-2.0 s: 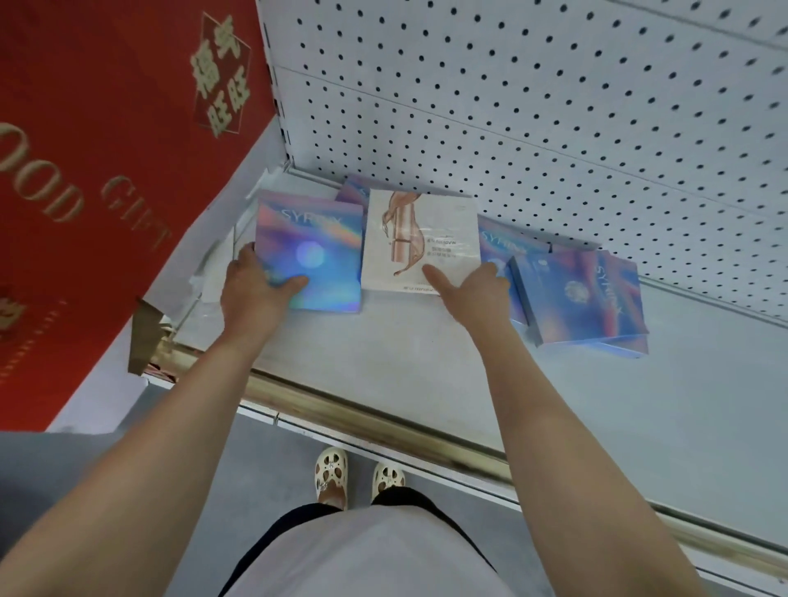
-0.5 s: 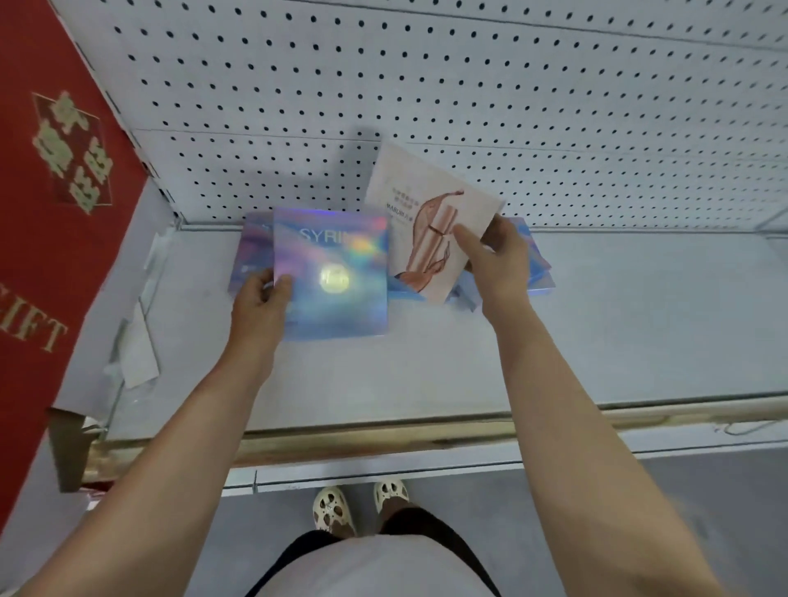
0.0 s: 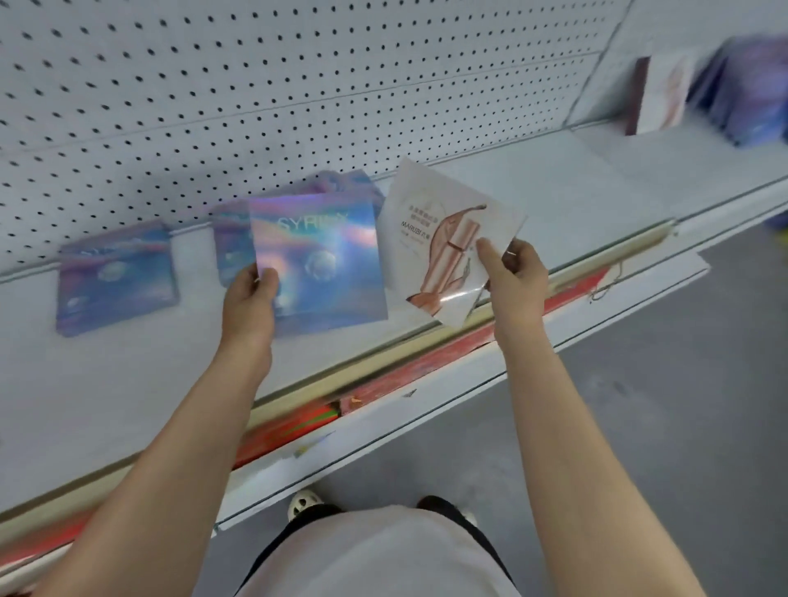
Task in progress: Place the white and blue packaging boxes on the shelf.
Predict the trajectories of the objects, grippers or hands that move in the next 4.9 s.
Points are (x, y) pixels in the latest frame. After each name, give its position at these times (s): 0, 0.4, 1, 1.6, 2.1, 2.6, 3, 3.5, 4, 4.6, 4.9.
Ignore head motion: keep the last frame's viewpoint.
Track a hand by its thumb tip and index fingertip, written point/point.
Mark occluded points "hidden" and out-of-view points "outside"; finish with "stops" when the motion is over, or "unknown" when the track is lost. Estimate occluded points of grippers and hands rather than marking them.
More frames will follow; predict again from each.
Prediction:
iridescent blue SYRINX box: (320, 262) (514, 268) (646, 222) (635, 153) (629, 155) (642, 146) (705, 134) (732, 134) (723, 135) (732, 126) (732, 126)
white box with cosmetic bottle picture: (446, 244) (711, 300) outside (774, 125) (678, 103) (665, 100) stops
left hand: (270, 272)/(279, 274) (510, 274)/(512, 270) (666, 210)/(661, 208) (659, 137)/(658, 136) (669, 138)/(660, 136) (683, 127)/(674, 127) (750, 116)/(736, 113) (764, 128)/(759, 115) (760, 125)/(747, 116) (783, 146)/(779, 139) (776, 229)/(785, 213)
right hand: (484, 243)/(489, 250) (749, 293)/(752, 303) outside outside (705, 85)/(700, 79) (718, 68)/(714, 60) (777, 82)/(775, 75) outside outside/(787, 76) (779, 121)/(769, 111) (760, 179)/(744, 175)

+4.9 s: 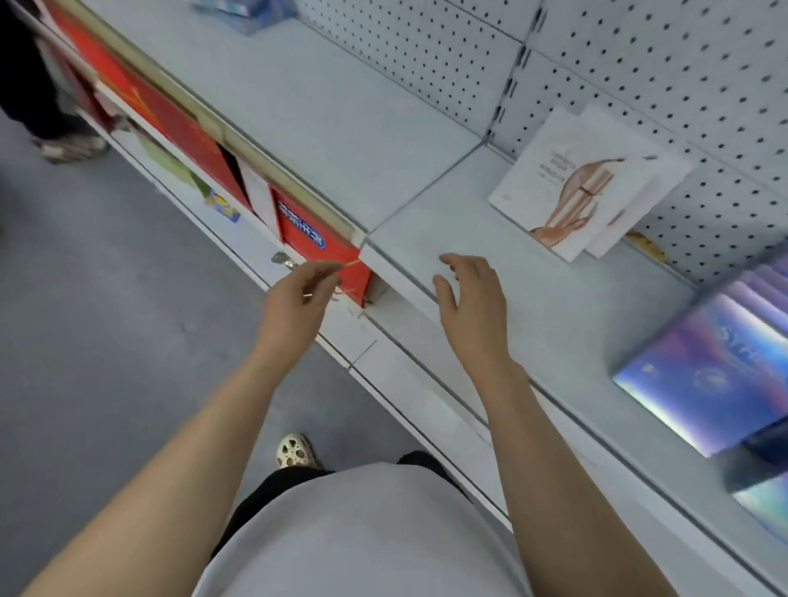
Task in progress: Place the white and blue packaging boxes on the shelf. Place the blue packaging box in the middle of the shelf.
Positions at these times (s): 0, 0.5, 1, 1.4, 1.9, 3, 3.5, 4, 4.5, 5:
iridescent blue SYRINX box: hidden hidden outside outside outside outside outside outside outside (91, 137)
iridescent blue SYRINX box: hidden hidden outside outside outside outside outside outside (70, 26) outside
left hand: (331, 279)/(344, 267) (112, 258)/(118, 247) (31, 137)/(38, 130) outside/(8, 16) outside outside outside outside outside (86, 97)/(95, 109)
right hand: (444, 278)/(443, 261) (211, 226)/(216, 216) (120, 122)/(123, 118) (70, 14)/(75, 14) outside outside outside outside (48, 9)/(52, 18) outside

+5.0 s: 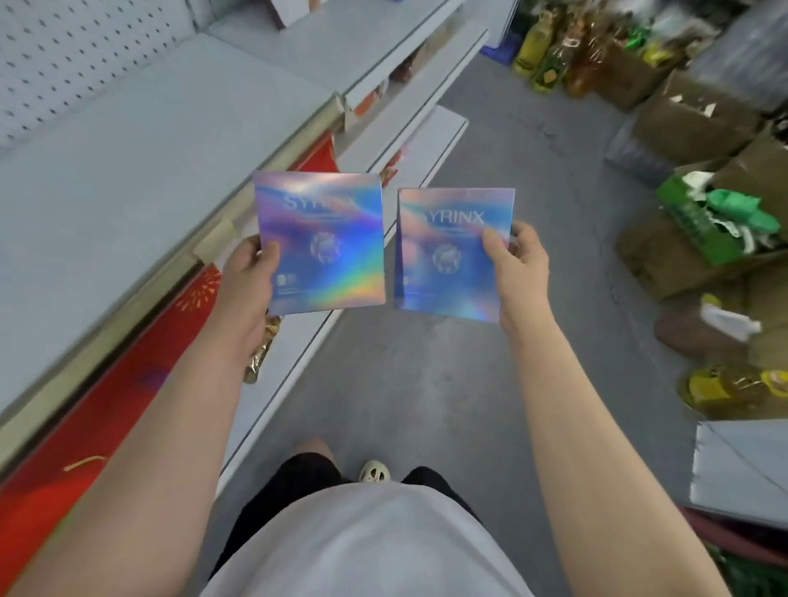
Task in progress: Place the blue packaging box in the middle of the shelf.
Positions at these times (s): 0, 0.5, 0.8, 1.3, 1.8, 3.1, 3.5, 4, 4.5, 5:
iridescent blue SYRINX box: (321, 243) (416, 136) (447, 71) (486, 4) outside outside outside outside outside outside
iridescent blue SYRINX box: (452, 255) (507, 172) (523, 112) (544, 24) outside outside outside stops
left hand: (276, 244)/(287, 240) (388, 125)/(393, 125) (423, 59)/(429, 60) outside outside outside outside outside outside (452, 32)/(443, 26)
right hand: (482, 233)/(488, 240) (537, 145)/(542, 144) (556, 76)/(558, 79) outside outside outside outside outside outside outside/(423, 3)

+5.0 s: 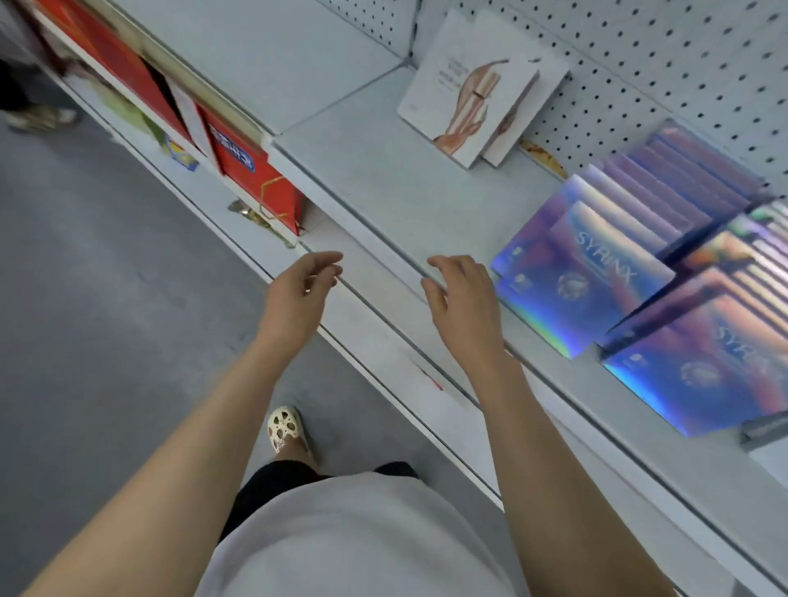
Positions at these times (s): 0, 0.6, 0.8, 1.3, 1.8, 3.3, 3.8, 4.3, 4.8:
left hand: (326, 270)/(341, 258) (110, 153)/(119, 138) (80, 101)/(91, 89) outside outside outside outside outside outside
right hand: (431, 281)/(434, 266) (203, 149)/(210, 139) (166, 85)/(171, 80) outside outside outside outside outside outside

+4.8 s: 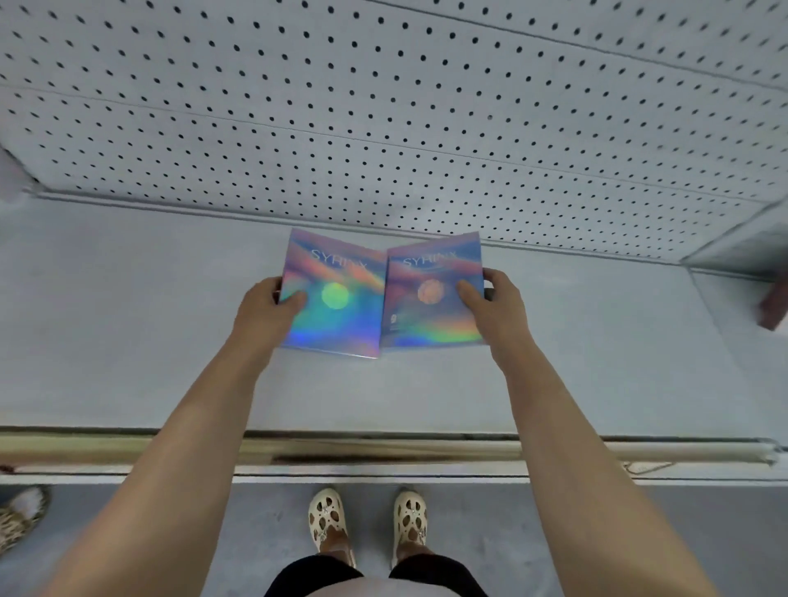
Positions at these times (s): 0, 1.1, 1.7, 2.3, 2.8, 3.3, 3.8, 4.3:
iridescent blue SYRINX box: (334, 294) outside outside outside outside outside outside outside
iridescent blue SYRINX box: (433, 292) outside outside outside outside outside outside outside
left hand: (310, 294)/(303, 286) outside outside outside outside outside outside outside
right hand: (460, 284)/(472, 273) outside outside outside outside outside outside outside

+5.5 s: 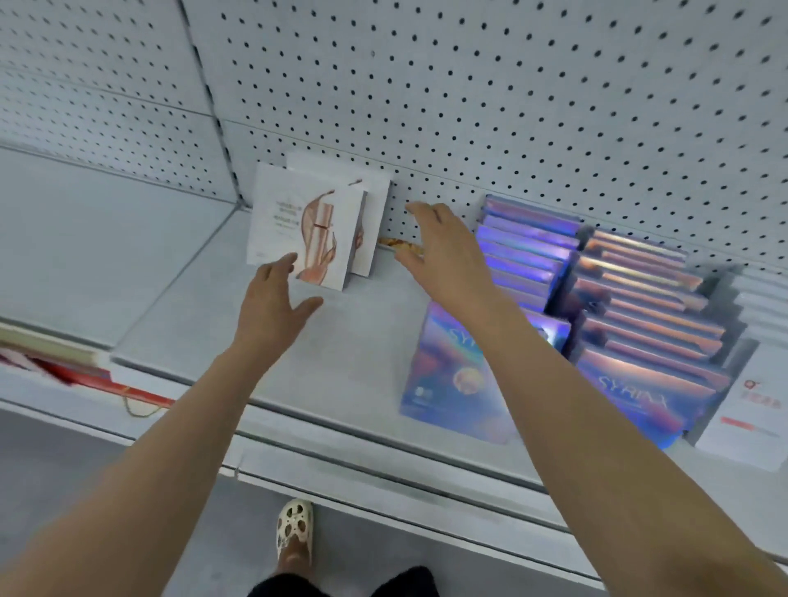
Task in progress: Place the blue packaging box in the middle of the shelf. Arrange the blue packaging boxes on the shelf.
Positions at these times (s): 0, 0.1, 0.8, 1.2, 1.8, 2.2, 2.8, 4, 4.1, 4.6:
white box with cosmetic bottle picture: (305, 228) (305, 228) (327, 208) (324, 205) stops
iridescent blue SYRINX box: (462, 375) (462, 375) (462, 375) (462, 375) (462, 375) (462, 375) (475, 366) (604, 296) (610, 306) (610, 306)
white box with cosmetic bottle picture: (367, 207) (367, 207) (335, 158) stops
row of iridescent blue boxes: (523, 252) (523, 252) (523, 252) (523, 252) (523, 252) (523, 252) (515, 253) (540, 247) stops
left hand: (318, 298)/(290, 255) (285, 270)/(248, 223) (299, 222)/(281, 184) (300, 218)/(285, 191) (299, 228)/(268, 185) (395, 290)/(377, 257) (456, 366)/(451, 303) (503, 307)/(510, 229) (505, 319)/(517, 258) (560, 348)/(574, 303)
right hand: (401, 251)/(412, 210) (365, 238)/(390, 197) (354, 213)/(376, 171) (361, 213)/(381, 168) (360, 208)/(384, 160) (451, 270)/(481, 249) (492, 369)/(511, 273) (573, 265)/(596, 240) (587, 278)/(607, 252) (600, 374)/(635, 309)

